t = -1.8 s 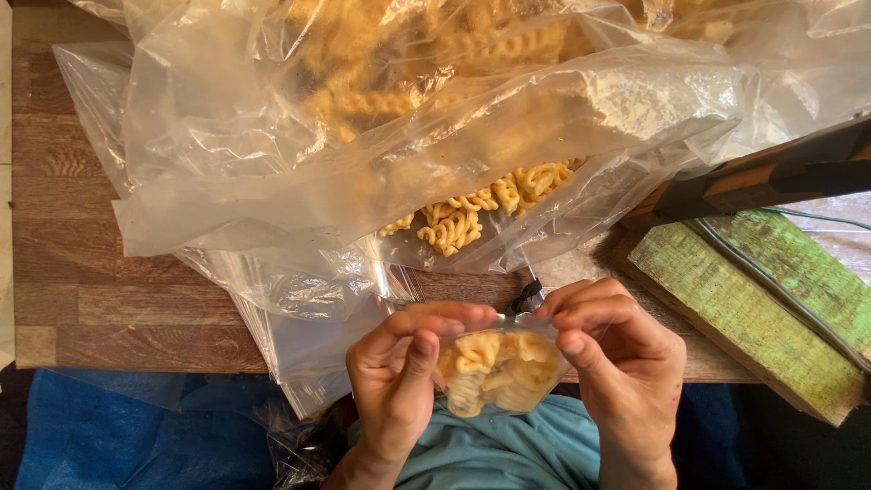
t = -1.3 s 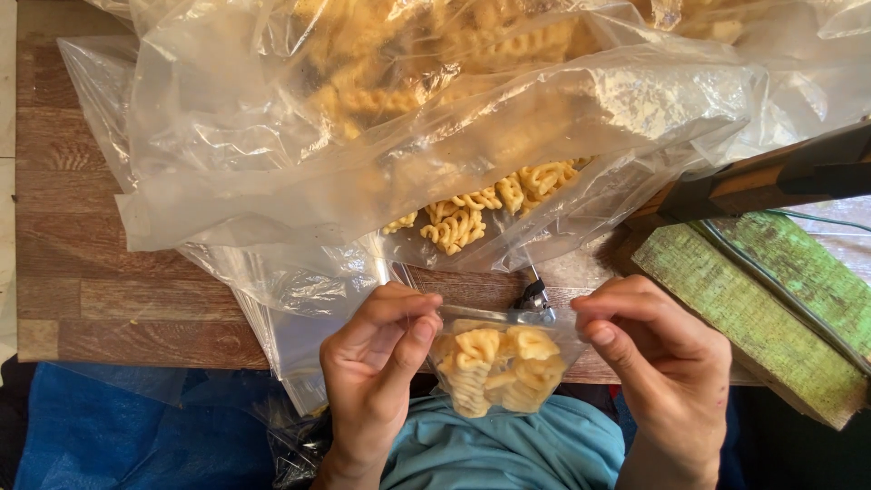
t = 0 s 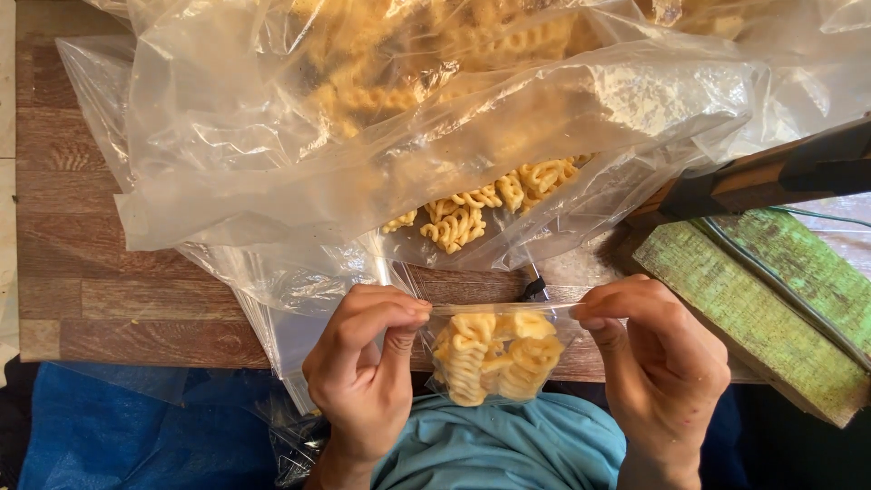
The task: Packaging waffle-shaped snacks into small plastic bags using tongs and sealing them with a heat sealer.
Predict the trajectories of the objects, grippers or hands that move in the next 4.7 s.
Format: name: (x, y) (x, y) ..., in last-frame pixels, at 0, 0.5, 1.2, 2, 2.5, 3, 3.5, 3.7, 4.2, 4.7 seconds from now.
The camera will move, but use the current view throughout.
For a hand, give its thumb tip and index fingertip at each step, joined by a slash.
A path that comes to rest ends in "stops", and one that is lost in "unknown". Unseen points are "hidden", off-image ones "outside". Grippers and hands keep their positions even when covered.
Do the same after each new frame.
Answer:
small clear bag filled with waffle snacks: (498, 353) (499, 344) (570, 343) outside outside outside outside outside outside outside
left hand: (413, 315)/(412, 314) (426, 309)/(416, 289) (502, 287)/(492, 276) outside outside outside outside outside outside (862, 470)/(847, 467)
right hand: (590, 315)/(599, 311) (583, 318)/(606, 281) (671, 297)/(665, 291) outside outside outside outside outside outside outside

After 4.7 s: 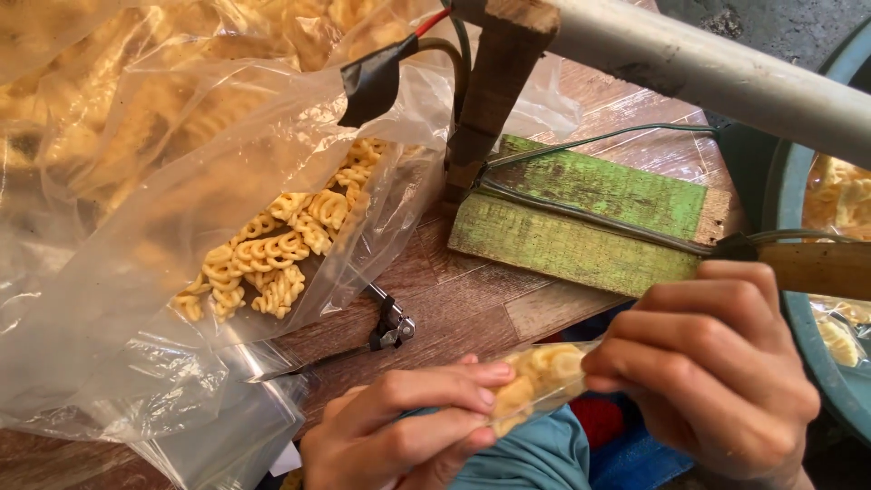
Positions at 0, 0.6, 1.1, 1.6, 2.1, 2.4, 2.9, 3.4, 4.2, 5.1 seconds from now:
small clear bag filled with waffle snacks: (532, 382) (515, 397) (581, 398) outside hidden hidden hidden hidden hidden hidden
small clear plastic bag: hidden hidden hidden hidden hidden hidden (148, 452) (152, 451) (218, 461) (241, 441)
left hand: (480, 433)/(490, 428) (457, 395)/(460, 359) (425, 386)/(434, 316) unknown
right hand: (601, 378)/(595, 355) (586, 369)/(555, 355) (676, 310)/(635, 347) outside (806, 439)/(779, 434) outside outside/(157, 474) (165, 463)/(158, 450) (245, 444)/(255, 430) (272, 427)/(259, 413)

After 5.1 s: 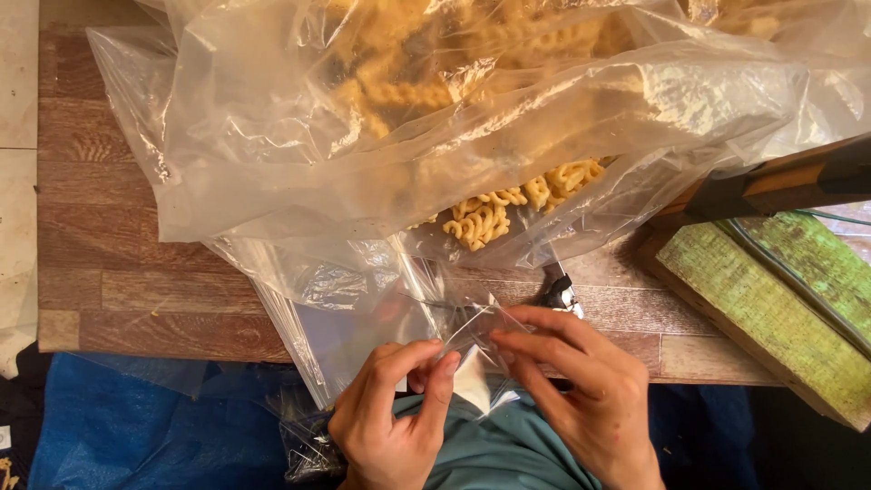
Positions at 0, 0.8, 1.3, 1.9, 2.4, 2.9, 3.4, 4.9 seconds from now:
small clear plastic bag: (470, 357) (488, 350) (471, 347) (469, 353) (469, 351) (465, 347) (468, 350) (447, 343)
metal tongs with black-taped hinge: (524, 287) (524, 287) (524, 287) (524, 287) (518, 292) (628, 231) hidden (561, 195)
left hand: (452, 355)/(438, 348) (497, 376)/(488, 367) (528, 397)/(483, 351) (445, 354)/(446, 346) (436, 369)/(435, 361) (442, 361)/(443, 355) (452, 357)/(452, 352) (438, 358)/(432, 343)
right hand: (502, 357)/(494, 339) (510, 367)/(490, 321) (493, 384)/(483, 303) (565, 350)/(568, 327) (507, 317)/(544, 286) (598, 261)/(645, 208) (537, 138)/(543, 143) (524, 185)/(569, 197)

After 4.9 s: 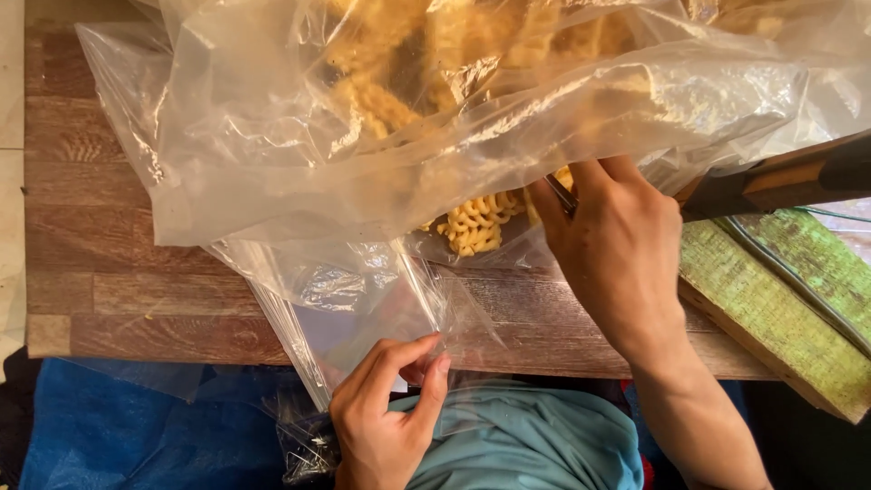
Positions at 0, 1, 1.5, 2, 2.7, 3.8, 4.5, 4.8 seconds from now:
small clear plastic bag: (452, 343) (454, 339) (419, 337) (474, 350) (537, 303) (518, 310) (527, 332) (491, 352)
metal tongs with black-taped hinge: (562, 193) (561, 226) (586, 265) (724, 474) (622, 383) (581, 354) (583, 375) (619, 416)
long waffle-shaped snack piece: hidden (539, 190) (520, 199) (632, 405) (525, 308) (511, 305) (480, 315) (439, 325)
left hand: (443, 358)/(437, 343) (447, 351)/(441, 337) (416, 341)/(404, 334) (492, 327)/(495, 317) (625, 420)/(589, 345) (481, 372)/(478, 378) (486, 337)/(496, 284) (453, 325)/(460, 294)
right hand: (526, 184)/(572, 196) (540, 248)/(576, 183) (589, 316)/(612, 246) outside/(733, 428) (677, 440)/(655, 372) (602, 390)/(607, 335) (593, 414)/(608, 373) (630, 468)/(632, 380)

